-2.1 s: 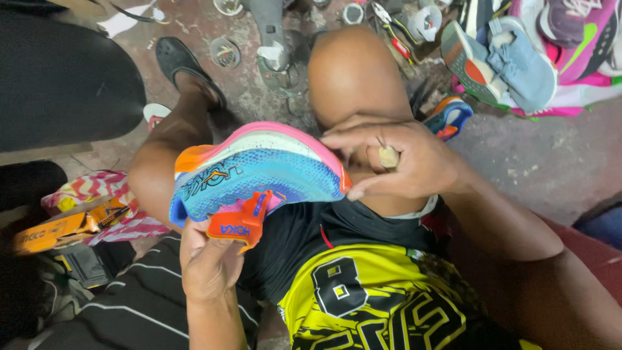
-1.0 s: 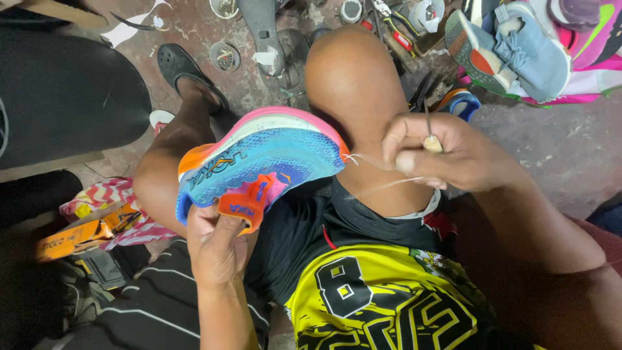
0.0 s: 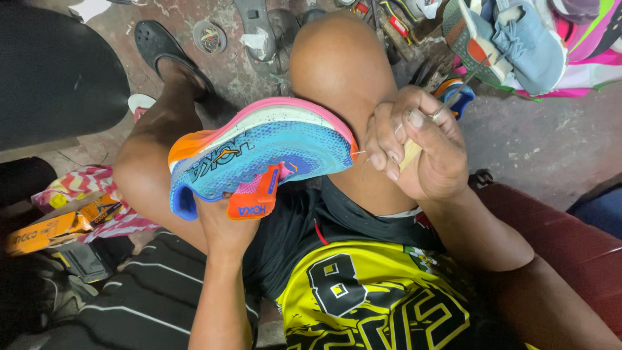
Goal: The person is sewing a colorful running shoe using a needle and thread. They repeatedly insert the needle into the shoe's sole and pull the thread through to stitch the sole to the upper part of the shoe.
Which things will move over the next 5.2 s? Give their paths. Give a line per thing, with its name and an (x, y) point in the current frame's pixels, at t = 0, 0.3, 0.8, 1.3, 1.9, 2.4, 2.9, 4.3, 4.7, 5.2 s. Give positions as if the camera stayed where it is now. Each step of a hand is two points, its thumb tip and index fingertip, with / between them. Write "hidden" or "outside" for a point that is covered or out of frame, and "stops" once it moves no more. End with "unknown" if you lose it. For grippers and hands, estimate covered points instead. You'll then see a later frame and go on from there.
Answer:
blue, pink and orange Hoka running shoe: (260, 153) (260, 154) (268, 157) (240, 170) (271, 139) (269, 169) (272, 165) stops
wooden-handled stitching awl: (412, 151) (407, 139) (412, 134) (416, 122) (391, 131) (413, 159) (506, 111) (382, 214) (373, 217) (386, 240)
white sewing thread: (362, 153) (353, 154) (355, 157) (370, 156) (371, 170) (371, 183) (267, 284) stops
left hand: (272, 172)/(252, 152) (277, 170)/(257, 148) (283, 179)/(251, 149) (260, 180)/(240, 146) (286, 144)/(288, 103) (242, 165)/(261, 117) (236, 194)/(256, 128) (239, 188)/(256, 124) (237, 189)/(256, 125) (244, 188)/(259, 123)
right hand: (417, 114)/(406, 138) (392, 123)/(392, 147) (389, 125)/(394, 143) (376, 131)/(390, 148) (360, 124)/(354, 144) (401, 121)/(383, 116) (534, 70)/(507, 60) (379, 219)/(363, 189) (383, 227)/(355, 196) (363, 238)/(339, 211)

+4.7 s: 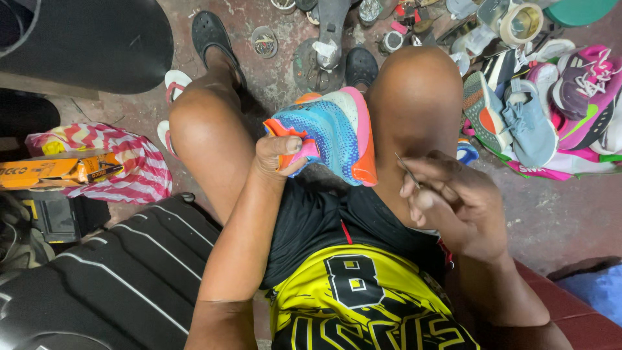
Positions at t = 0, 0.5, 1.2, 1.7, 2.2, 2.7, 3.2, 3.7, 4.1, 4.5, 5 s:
blue, pink and orange Hoka running shoe: (326, 136) (326, 137) (323, 133) (322, 127) (320, 121) (318, 113) (317, 116) (319, 111) (314, 112) (308, 114) (314, 117)
wooden-handled stitching awl: (418, 185) (427, 203) (426, 207) (431, 203) (434, 196) (445, 175) (433, 151) (419, 138) hidden hidden hidden
left hand: (294, 144)/(322, 101) (298, 146)/(324, 101) (300, 146)/(319, 110) (304, 147)/(317, 110) (307, 149)/(320, 117) (320, 166)/(329, 125) (310, 173)/(324, 118) (313, 165)/(333, 112) (319, 168)/(336, 115) (317, 169)/(339, 123) (321, 161)/(331, 123)
right hand: (422, 196)/(409, 163) (406, 200)/(392, 173) (401, 199)/(385, 172) (406, 191)/(390, 162) (413, 186)/(393, 154) (436, 172)/(415, 141) (441, 164)/(420, 136) (444, 168)/(421, 132) (446, 168)/(419, 132) (432, 160)/(419, 141) (425, 159)/(422, 143)

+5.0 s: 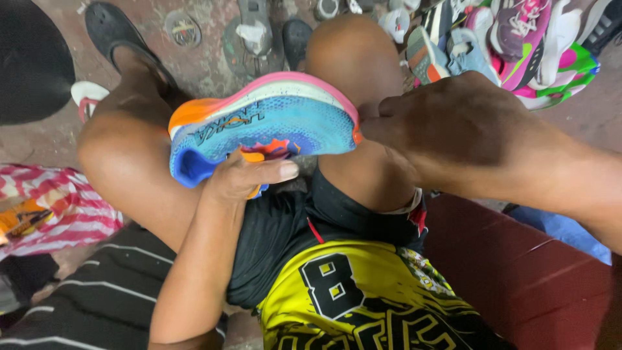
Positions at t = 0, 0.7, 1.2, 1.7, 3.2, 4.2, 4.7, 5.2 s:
blue, pink and orange Hoka running shoe: (262, 123) (278, 138) (289, 130) (290, 142) (283, 123) (278, 135) (267, 146) (309, 123)
wooden-handled stitching awl: hidden (465, 139) (479, 132) (482, 148) (435, 97) (428, 118) (431, 120) (383, 131)
white sewing thread: hidden hidden (207, 202) (145, 272) hidden hidden hidden hidden
left hand: (283, 173)/(283, 126) (211, 206)/(237, 198) (168, 226)/(187, 225) (250, 204)/(243, 190) (280, 195)/(270, 187) (280, 183)/(277, 159) (273, 191)/(275, 152) (312, 167)/(314, 135)
right hand: (396, 154)/(389, 136) (239, 197)/(234, 151) (283, 152)/(287, 138) (301, 151)/(309, 137) (271, 183)/(257, 164) (275, 204)/(257, 192) (348, 229)/(340, 179) (262, 197)/(221, 181)

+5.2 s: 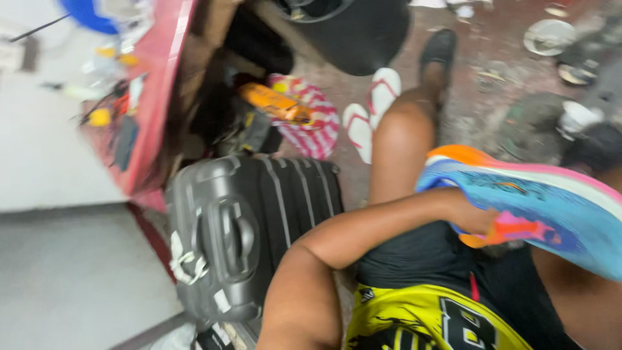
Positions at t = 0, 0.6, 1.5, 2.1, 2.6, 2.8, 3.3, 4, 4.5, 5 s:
blue, pink and orange Hoka running shoe: (525, 204) (388, 187) (446, 178) (447, 179) (463, 178) (480, 171) (478, 175) (486, 177) (517, 173) (501, 162)
wooden-handled stitching awl: outside (537, 208) outside outside (612, 249) outside outside outside outside outside
white sewing thread: hidden hidden hidden hidden hidden hidden hidden (595, 233) (610, 242) outside
left hand: (489, 237)/(518, 217) (461, 209)/(475, 193) (442, 192)/(454, 177) (445, 192)/(459, 177) (454, 191)/(473, 178) (460, 188)/(482, 177) (456, 182)/(475, 173) (457, 189)/(472, 183) (453, 153)/(452, 146) outside
right hand: (467, 202)/(453, 169) (551, 243)/(507, 210) outside/(614, 241) outside/(603, 230) (608, 286)/(601, 235) outside/(618, 231) (616, 262)/(616, 237) outside outside outside

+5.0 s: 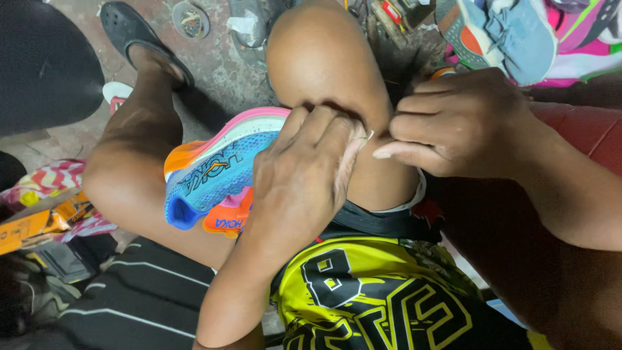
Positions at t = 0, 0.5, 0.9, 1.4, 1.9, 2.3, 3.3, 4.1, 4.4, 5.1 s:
wooden-handled stitching awl: (424, 124) (434, 118) (410, 140) (407, 136) (408, 133) (406, 132) (405, 143) (409, 137) (407, 142) (406, 135)
white sewing thread: (369, 135) (357, 147) (354, 153) (363, 152) (358, 150) (365, 148) (353, 151) (359, 148) (360, 149) (357, 153)
left hand: (362, 141)/(356, 125) (317, 121)/(330, 105) (343, 167)/(342, 145) (350, 160)/(345, 146) (356, 164)/(348, 141) (355, 156)/(350, 144) (349, 162)/(348, 135) (347, 160)/(343, 144) (349, 158)/(348, 139) (357, 165)/(349, 138)
right hand: (381, 153)/(415, 137) (386, 146)/(394, 117) (375, 155)/(376, 153) (378, 148)/(384, 155) (379, 144)/(385, 151) (378, 142)/(384, 149) (364, 154)/(368, 148) (372, 146)/(376, 149) (371, 149)/(374, 155) (375, 143)/(377, 157)

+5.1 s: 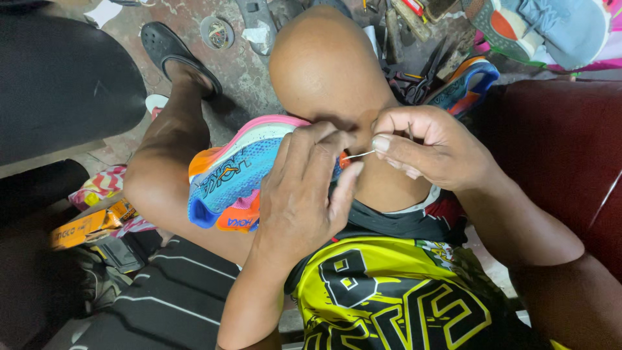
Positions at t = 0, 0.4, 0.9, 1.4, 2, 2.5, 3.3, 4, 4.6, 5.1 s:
blue, pink and orange Hoka running shoe: (255, 170) (254, 171) (254, 172) (251, 169) (244, 181) (241, 185) (233, 195) (233, 198) (243, 195) (240, 193)
wooden-handled stitching awl: (410, 134) (408, 131) (404, 131) (395, 164) (393, 185) (427, 162) (412, 175) (398, 182) (421, 155) (404, 163)
white sewing thread: (361, 155) (364, 153) (364, 157) (338, 161) (328, 145) (338, 146) (331, 142) (313, 135) (315, 128) (318, 134)
left hand: (356, 167)/(345, 141) (350, 167)/(345, 153) (354, 169)/(347, 157) (329, 158)/(321, 139) (300, 140)/(286, 107) (310, 154)/(301, 126) (312, 167)/(300, 134) (290, 160)/(279, 128) (289, 162)/(283, 126) (288, 163)/(285, 129)
right hand: (378, 144)/(382, 158) (379, 140)/(386, 157) (374, 141)/(383, 157) (354, 174)/(347, 146) (358, 161)/(356, 152) (382, 155)/(382, 150) (376, 162)/(380, 161) (362, 156)/(357, 147) (381, 143)/(386, 144) (351, 155)/(351, 142)

